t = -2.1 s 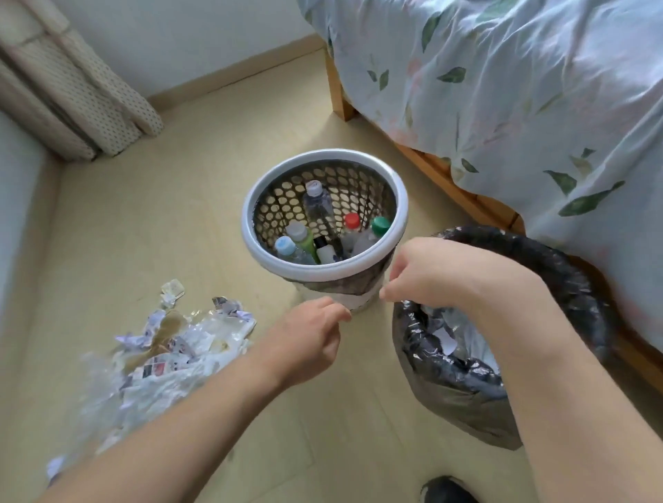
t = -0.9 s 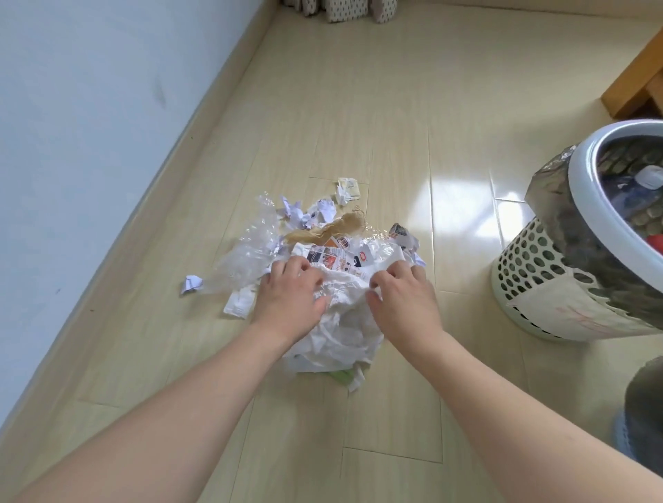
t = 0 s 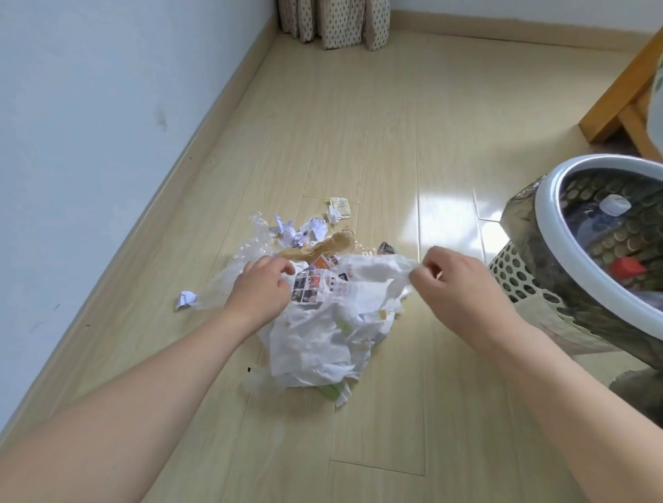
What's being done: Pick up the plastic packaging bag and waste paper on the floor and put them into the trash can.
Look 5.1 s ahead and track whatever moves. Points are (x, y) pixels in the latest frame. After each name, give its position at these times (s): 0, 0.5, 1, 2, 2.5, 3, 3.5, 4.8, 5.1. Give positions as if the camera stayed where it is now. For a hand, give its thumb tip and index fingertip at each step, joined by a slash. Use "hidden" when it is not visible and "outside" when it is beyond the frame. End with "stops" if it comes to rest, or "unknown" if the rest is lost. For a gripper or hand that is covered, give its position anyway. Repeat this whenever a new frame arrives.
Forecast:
printed plastic wrapper: (316, 287) (329, 284) (574, 265) outside outside stops
crumpled white tissue: (385, 276) (478, 315) outside outside outside stops
clear plastic bag: (236, 265) (236, 265) (236, 265) (236, 265) (236, 265) (236, 265) (255, 262) (252, 299) (259, 275)
torn white tissue strip: hidden hidden hidden hidden hidden hidden hidden (327, 326) (391, 328)
left hand: (279, 279)/(291, 268) (324, 264)/(323, 264) (584, 234)/(589, 244) outside (562, 369)/(555, 375) (248, 311)/(250, 292) (233, 287)/(244, 280) (226, 300)/(232, 279) (239, 272)/(223, 238)
right hand: (420, 268)/(434, 284) (497, 310)/(508, 309) outside outside (652, 413)/(624, 390) (347, 327)/(341, 305) (317, 296)/(313, 297) (336, 323)/(334, 330) (405, 300)/(396, 310)

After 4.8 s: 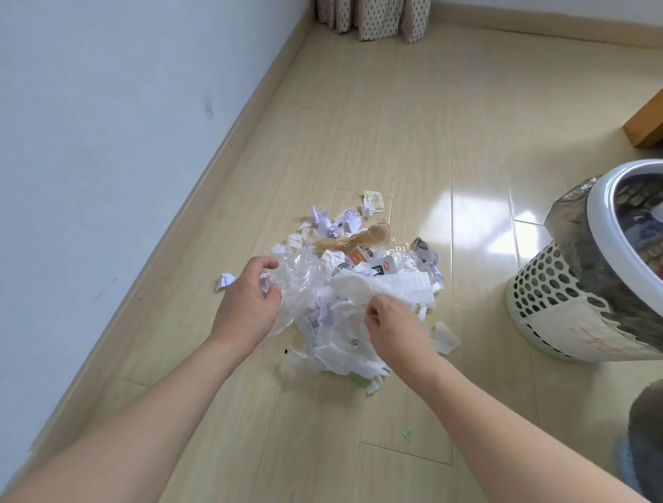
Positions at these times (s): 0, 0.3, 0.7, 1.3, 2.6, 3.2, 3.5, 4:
clear plastic bag: (295, 284) (309, 261) outside outside hidden hidden hidden outside
torn white tissue strip: (365, 314) (438, 319) outside outside hidden hidden hidden hidden
small clear plastic wrapper: (297, 363) (297, 363) (297, 363) (297, 363) (297, 363) (295, 363) (305, 382) (573, 406)
tiny green scrap: (407, 436) (407, 436) hidden hidden hidden (417, 434) (413, 431) outside
left hand: (275, 283)/(280, 263) (295, 257)/(281, 224) outside outside (352, 401)/(353, 400) (302, 381)/(287, 359) (311, 391)/(304, 396) (586, 401)/(593, 403)
right hand: (374, 312)/(371, 319) (453, 293)/(444, 302) outside outside (423, 430)/(423, 425) (413, 438)/(407, 437) (400, 425)/(399, 426) outside

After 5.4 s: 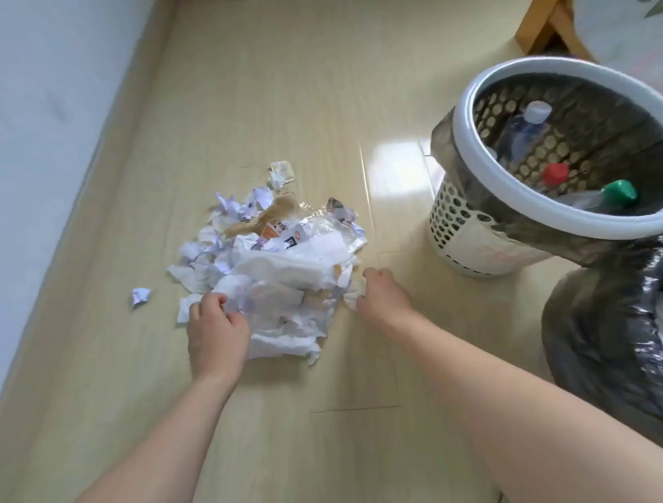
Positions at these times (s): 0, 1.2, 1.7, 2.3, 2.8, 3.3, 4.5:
thin white tissue piece: (355, 294) (625, 311) outside hidden hidden hidden hidden
small folded white paper: (189, 308) (491, 293) outside hidden hidden hidden hidden
small crumpled paper ball: (140, 297) (140, 297) (140, 297) (140, 297) (140, 297) (151, 297) (466, 236)
small white tissue piece: (185, 277) (185, 277) (185, 277) (185, 277) (185, 277) (171, 277) (547, 232)
left hand: (226, 314)/(224, 297) (484, 287)/(482, 307) outside (349, 263)/(355, 267) (137, 320)/(138, 295) (152, 305)/(152, 302) (451, 247)/(463, 251)
right hand: (367, 296)/(367, 282) (624, 289)/(635, 299) outside (429, 261)/(417, 244) (224, 299)/(220, 287) (179, 285)/(188, 270) (599, 203)/(570, 205)

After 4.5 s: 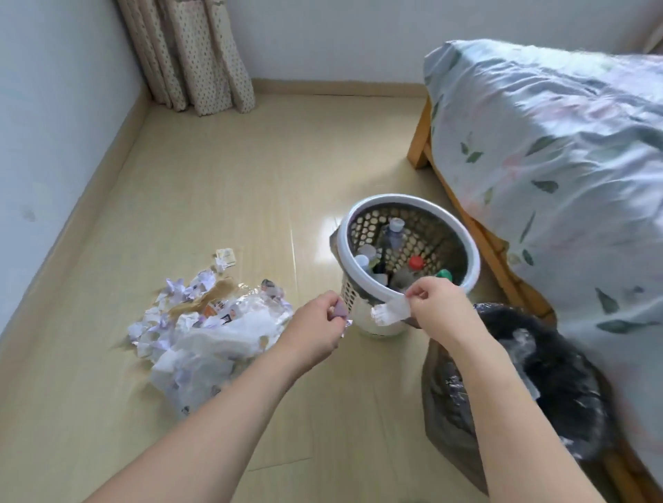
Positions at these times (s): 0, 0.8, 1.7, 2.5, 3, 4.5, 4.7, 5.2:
green wrapper: (237, 412) (237, 412) (237, 412) (237, 412) hidden (371, 335) (470, 305) (500, 388)
twisted white tissue: hidden hidden (205, 431) (270, 418) (301, 406) (434, 337) (537, 328) (521, 402)
left hand: (337, 321)/(341, 324) (404, 332)/(413, 336) (179, 439)/(184, 430) (207, 386)/(192, 376) (220, 454)/(231, 432) (375, 319)/(376, 321) (472, 286)/(476, 279) (502, 339)/(503, 342)
right hand: (414, 293)/(402, 294) (468, 314)/(461, 316) (225, 428)/(229, 436) (285, 411)/(286, 418) (313, 415)/(307, 401) (457, 321)/(452, 332) (569, 318)/(561, 325) (554, 404)/(529, 387)

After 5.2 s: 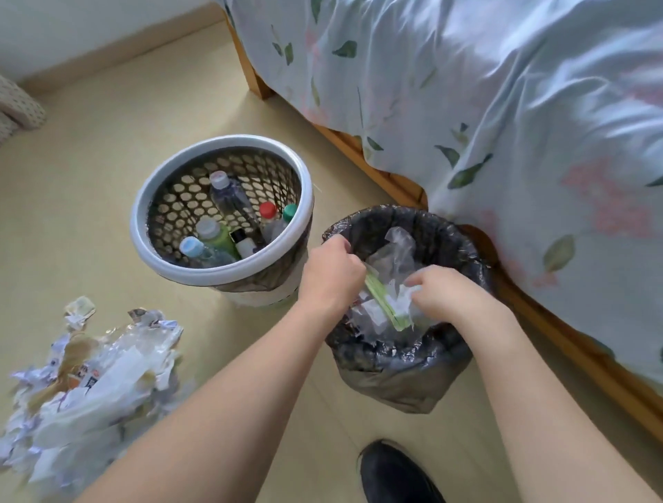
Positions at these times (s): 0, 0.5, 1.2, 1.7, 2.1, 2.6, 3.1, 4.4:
twisted white tissue: (409, 301) (421, 289) (421, 289) (421, 289) (421, 289) (421, 289) hidden hidden
small translucent tissue scrap: (250, 410) (250, 410) (248, 407) (287, 279) (410, 267) hidden hidden hidden
small white tissue scrap: hidden hidden (182, 395) (196, 330) (374, 308) hidden hidden hidden
white snack packet with black label: (98, 486) (98, 486) (98, 486) (98, 486) (98, 486) (98, 486) (98, 486) (101, 291)
long white paper towel: (120, 375) (120, 375) (120, 375) (120, 375) (120, 375) (120, 375) (120, 375) (238, 269)
left hand: (345, 258)/(354, 258) (179, 382)/(192, 378) (177, 435)/(188, 414) (202, 332)/(220, 318) (352, 290)/(379, 280) (170, 357)/(192, 342) (68, 421)/(77, 400) (54, 288)/(42, 290)
right hand: (424, 292)/(405, 286) (236, 368)/(231, 369) (259, 406)/(254, 416) (286, 263)/(296, 280) (420, 254)/(421, 268) (239, 320)/(237, 313) (119, 369)/(138, 352) (256, 188)/(235, 191)

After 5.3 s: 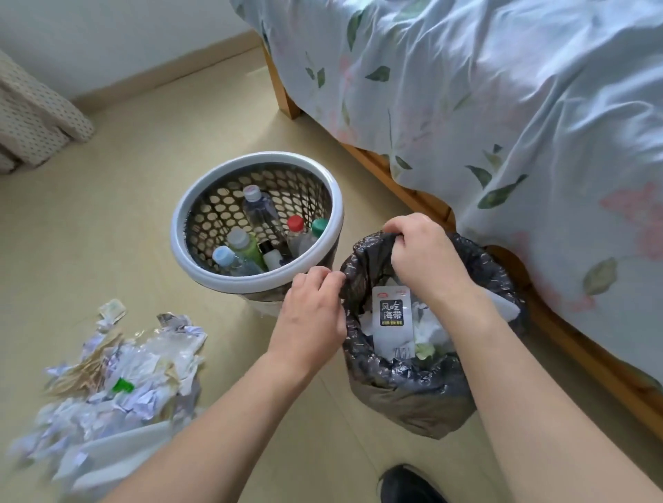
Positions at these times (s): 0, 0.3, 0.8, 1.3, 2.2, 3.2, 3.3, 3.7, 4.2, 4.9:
folded white paper towel: (124, 456) (124, 456) (124, 456) (119, 466) (186, 388) (430, 333) (429, 330) (429, 330) hidden hidden
crumpled lavender paper scrap: hidden hidden (67, 463) (56, 477) (66, 430) (387, 331) (387, 331) (387, 331) hidden hidden
small printed clear wrapper: hidden hidden hidden hidden hidden (102, 418) (102, 418) (102, 418) (102, 418) (69, 428)
crumpled pale paper piece: (148, 400) (148, 400) (148, 400) (148, 400) (148, 400) (148, 400) (148, 400) (148, 400) (148, 400) (117, 384)
left hand: (335, 302)/(342, 281) (229, 356)/(239, 343) (63, 500)/(68, 469) (44, 497)/(51, 469) (67, 427)/(61, 429) (338, 290)/(349, 280) (303, 300)/(316, 292) (141, 419)/(152, 412) (89, 470)/(93, 454) (55, 415)/(58, 423)
right hand: (405, 239)/(384, 227) (267, 302)/(262, 307) (142, 472)/(145, 432) (142, 434)/(146, 435) (187, 360)/(190, 370) (398, 276)/(391, 262) (362, 284)/(356, 280) (186, 401)/(185, 390) (120, 414)/(131, 391) (97, 385)/(113, 389)

